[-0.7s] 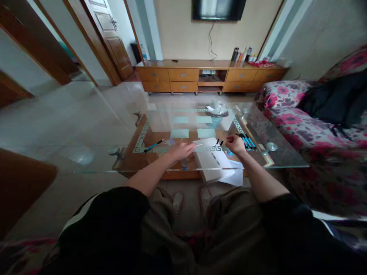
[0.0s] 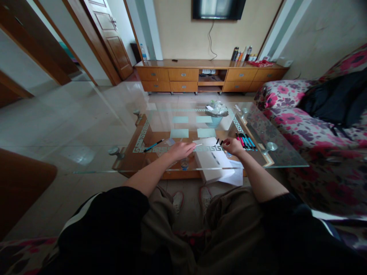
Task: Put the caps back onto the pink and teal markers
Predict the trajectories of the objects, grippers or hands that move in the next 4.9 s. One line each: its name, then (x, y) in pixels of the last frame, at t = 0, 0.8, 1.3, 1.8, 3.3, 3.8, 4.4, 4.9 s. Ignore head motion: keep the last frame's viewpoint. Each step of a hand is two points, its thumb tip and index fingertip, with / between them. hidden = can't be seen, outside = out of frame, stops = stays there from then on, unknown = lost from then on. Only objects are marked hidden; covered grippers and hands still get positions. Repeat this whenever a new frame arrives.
pink marker barrel: hidden hidden (192, 141) (192, 144) (189, 149) (196, 143) (200, 141) (200, 145)
thin white ink refill: (198, 145) (199, 145) (196, 138) (198, 138) hidden hidden hidden hidden
left hand: (194, 149)/(195, 147) (194, 149)/(195, 147) (196, 141)/(197, 140) (196, 145)/(199, 136) (194, 142)/(197, 141) (194, 141)/(196, 142) (191, 140)/(192, 139) (194, 145)/(196, 146)
right hand: (225, 147)/(223, 144) (229, 142)/(227, 137) (201, 146)/(195, 139) (203, 142)/(201, 136) (210, 151)/(206, 148) (198, 150)/(193, 142) (201, 145)/(195, 141) (201, 154)/(197, 153)

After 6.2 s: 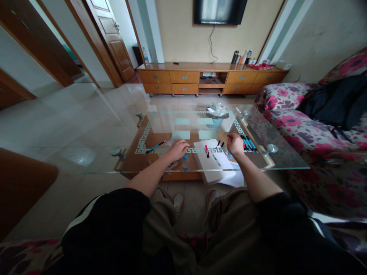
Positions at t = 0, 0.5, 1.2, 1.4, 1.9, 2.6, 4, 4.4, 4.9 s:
pink marker barrel: (207, 151) (207, 151) (207, 151) (207, 151) (206, 149) (205, 149) (194, 149) stops
right hand: (231, 138)/(227, 136) (234, 143)/(229, 139) (225, 136)/(220, 132) (211, 145)/(206, 143) (208, 154)/(208, 151) (207, 156)/(207, 152) (205, 147)/(205, 147) (203, 153)/(200, 151) (203, 152)/(201, 151)

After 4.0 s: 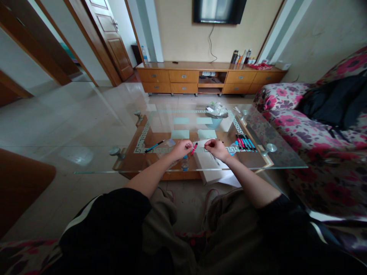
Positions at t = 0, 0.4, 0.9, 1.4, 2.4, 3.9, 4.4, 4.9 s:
pink marker barrel: (194, 149) (194, 145) (194, 146) (203, 142) (199, 151) (191, 145) stops
left hand: (193, 148)/(193, 149) (191, 147)/(192, 147) (189, 147)/(189, 149) (201, 147)/(198, 148) (199, 143)/(199, 142) (196, 140)/(192, 137) stops
right hand: (205, 147)/(204, 147) (203, 153)/(200, 151) (203, 152)/(200, 151) (200, 145)/(202, 146) (199, 151)/(198, 150) (229, 137)/(229, 134) (225, 148)/(224, 143) (227, 145)/(225, 140)

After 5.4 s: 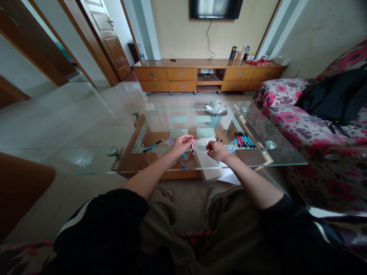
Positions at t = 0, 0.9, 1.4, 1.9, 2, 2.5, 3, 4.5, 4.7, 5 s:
pink marker barrel: (192, 147) (193, 146) (193, 141) (194, 141) (194, 141) (192, 139) (198, 149) stops
thin white ink refill: hidden hidden hidden hidden hidden (207, 139) (216, 131) (206, 137) stops
left hand: (196, 140)/(193, 138) (196, 140)/(195, 141) (193, 135)/(192, 137) (195, 136)/(193, 137) (194, 136)/(193, 137) (195, 137)/(194, 138) (202, 150)/(201, 153) stops
right hand: (210, 152)/(207, 150) (208, 152)/(207, 150) (200, 146)/(200, 147) (195, 147)/(198, 149) (195, 147)/(198, 149) (203, 137)/(201, 141) (213, 129)/(212, 130) (205, 134)/(204, 138) (205, 134)/(204, 136) (202, 137)/(203, 137)

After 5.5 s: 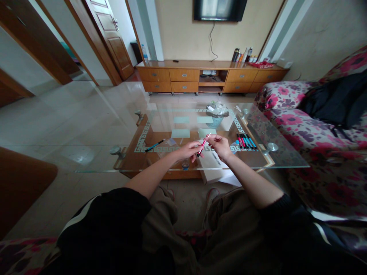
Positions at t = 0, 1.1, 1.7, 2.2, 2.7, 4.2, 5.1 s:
thin white ink refill: (208, 137) (202, 138) (197, 136) stops
right hand: (205, 137)/(206, 137) (201, 144)/(200, 147) (228, 138)/(226, 135) (224, 147)/(224, 142) (225, 148)/(223, 142) (221, 136)/(220, 135) (228, 144)/(225, 143)

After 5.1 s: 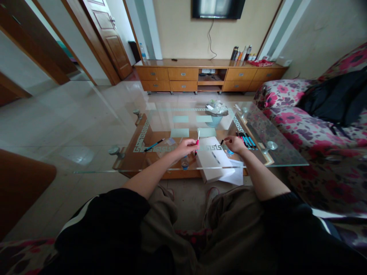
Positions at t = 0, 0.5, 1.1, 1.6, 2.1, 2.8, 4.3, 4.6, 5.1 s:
thin white ink refill: (198, 134) (199, 135) (204, 139) stops
black marker cap: (222, 142) (222, 142) (218, 134) (214, 135) (215, 135) (214, 135) (215, 136) (214, 136) (211, 138)
right hand: (227, 143)/(225, 141) (224, 145)/(223, 144) (217, 134)/(217, 134) (212, 137)/(213, 134) (212, 137)/(214, 134) (212, 138)/(214, 134) (216, 132)/(218, 131) (217, 132)/(219, 131) (213, 135)/(214, 134)

